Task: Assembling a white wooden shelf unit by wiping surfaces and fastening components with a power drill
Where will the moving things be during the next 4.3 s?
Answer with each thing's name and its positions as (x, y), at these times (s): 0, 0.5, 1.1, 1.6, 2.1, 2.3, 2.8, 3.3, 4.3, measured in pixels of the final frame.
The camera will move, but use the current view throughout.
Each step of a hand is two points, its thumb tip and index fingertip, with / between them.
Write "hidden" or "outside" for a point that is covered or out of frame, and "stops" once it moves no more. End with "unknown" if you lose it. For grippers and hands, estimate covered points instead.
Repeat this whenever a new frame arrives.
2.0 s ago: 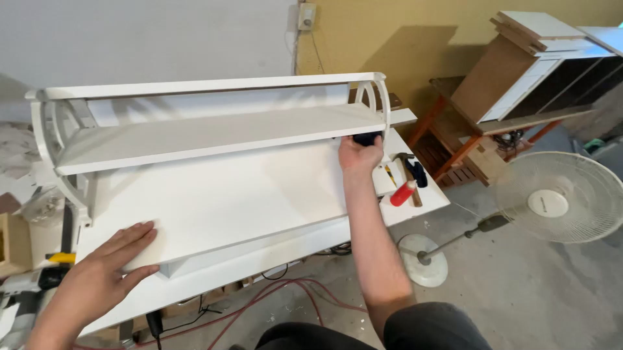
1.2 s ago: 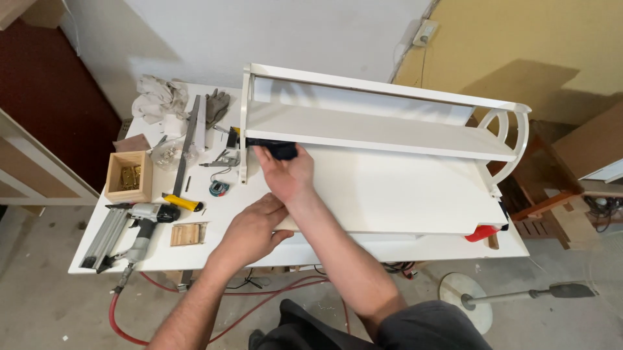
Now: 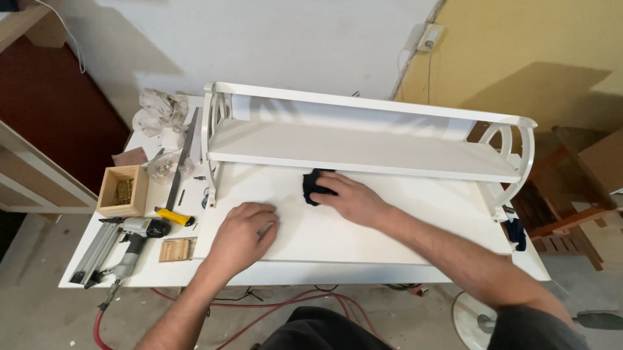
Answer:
dark navy wiping cloth: (317, 186) (287, 174) (264, 110) (377, 120) (462, 129) (427, 125) (245, 112) (287, 182) (288, 189)
left hand: (276, 226)/(278, 221) (278, 231)/(279, 225) (279, 234)/(278, 225) (277, 236)/(278, 223) (276, 237)/(280, 223) (275, 238)/(278, 224) (276, 238)/(278, 226) (282, 234)/(280, 227) (294, 191)/(300, 171)
right hand: (324, 196)/(312, 195) (302, 188)/(281, 178) (253, 148)/(243, 118) (361, 150)/(363, 125) (376, 157)/(385, 127) (341, 151)/(348, 118) (236, 153)/(233, 112) (314, 200)/(299, 178) (284, 224)/(295, 204)

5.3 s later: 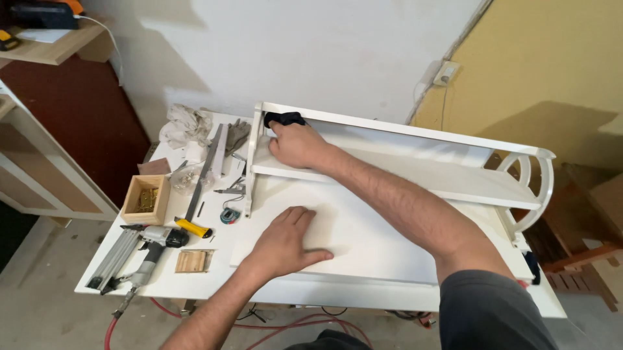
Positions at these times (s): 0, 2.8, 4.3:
dark navy wiping cloth: (283, 120) (465, 125) (530, 176)
left hand: (330, 256)/(312, 215) (312, 250)/(303, 220) (390, 231)/(396, 223)
right hand: (271, 140)/(271, 127) (466, 126)/(456, 124) (556, 176)/(540, 156)

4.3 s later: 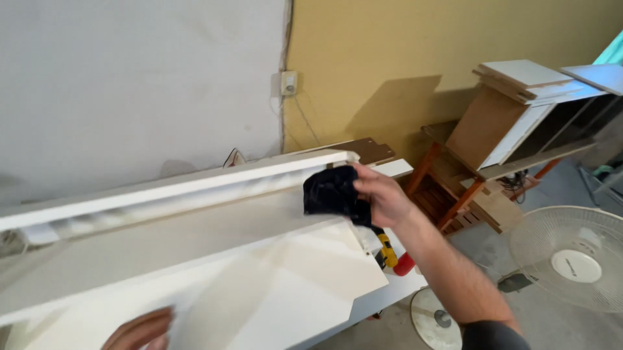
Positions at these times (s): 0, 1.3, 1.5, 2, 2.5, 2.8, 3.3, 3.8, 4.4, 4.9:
dark navy wiping cloth: (333, 192) (271, 198) (163, 218) (48, 325) (255, 262) (276, 249) (318, 235) (325, 246) (333, 261) (327, 235)
left hand: (184, 331)/(195, 313) outside outside outside outside outside outside outside outside outside
right hand: (352, 186)/(336, 169) (240, 248)/(254, 233) (131, 276)/(154, 265) (82, 347)/(41, 337) (249, 316)/(250, 272) (278, 276)/(273, 260) (317, 242)/(315, 230) (319, 234)/(316, 224) (336, 286)/(326, 272) (328, 253)/(321, 239)

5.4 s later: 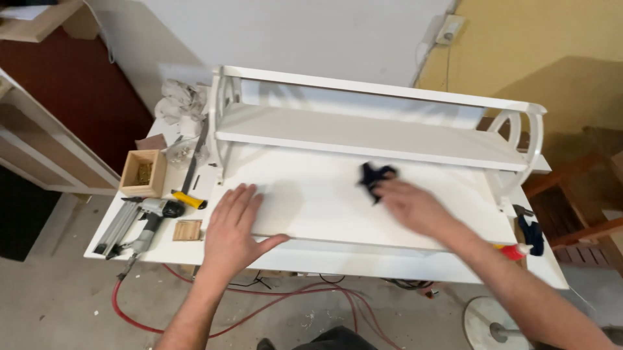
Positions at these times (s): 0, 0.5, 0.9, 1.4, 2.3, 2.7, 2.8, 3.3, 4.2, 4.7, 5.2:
dark navy wiping cloth: (376, 180) (278, 171) (257, 103) (211, 199) (242, 98) (419, 123) (406, 133) (313, 209) (213, 201) (422, 239) (503, 270)
left hand: (287, 236)/(259, 195) (227, 233)/(202, 210) (215, 234)/(202, 214) (211, 233)/(194, 208) (201, 232)/(197, 218) (202, 234)/(200, 212) (200, 234)/(197, 214) (200, 234)/(196, 214) (204, 232)/(176, 201) (205, 239)/(181, 207) (370, 303)/(367, 284)
right hand: (385, 203)/(375, 194) (286, 193)/(274, 184) (256, 149)/(264, 148) (209, 224)/(203, 212) (295, 142)/(288, 131) (419, 159)/(423, 142) (443, 166)/(444, 164) (302, 236)/(302, 222) (205, 231)/(203, 213) (420, 263)/(415, 250) (518, 291)/(532, 270)

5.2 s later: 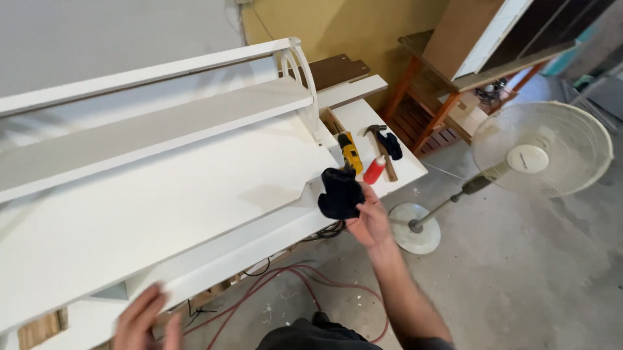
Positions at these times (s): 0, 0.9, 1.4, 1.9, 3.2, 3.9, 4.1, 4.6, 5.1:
dark navy wiping cloth: (341, 193) (407, 163) (410, 176) stops
white wooden shelf unit: (161, 157) (161, 157) (161, 157) (161, 157) (161, 157) (161, 157) (161, 157) (171, 181) (187, 184)
left hand: (217, 300)/(207, 283) (300, 260)/(306, 273) (294, 276)/(295, 272) (227, 322)/(240, 289) outside outside outside outside outside
right hand: (356, 204)/(358, 183) (402, 175)/(400, 167) (340, 238)/(345, 246) outside/(238, 330) outside (337, 231)/(331, 243) (342, 159)/(335, 163) (320, 98)/(315, 93) (308, 104)/(306, 91)

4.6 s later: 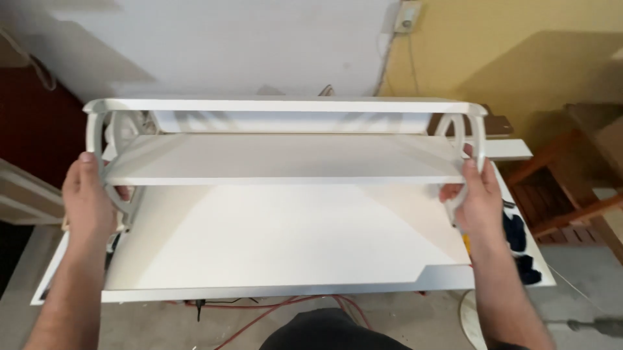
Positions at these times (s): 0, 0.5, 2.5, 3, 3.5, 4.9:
white wooden shelf unit: (285, 190) (296, 197) (331, 148) (329, 170) stops
left hand: (85, 156)/(107, 170) (109, 164)/(112, 153) (160, 117)/(161, 103) (92, 154)/(91, 152) (144, 170)/(149, 168) (163, 183)/(166, 185)
right hand: (469, 162)/(463, 152) (458, 167)/(459, 151) (472, 122)/(471, 102) unknown

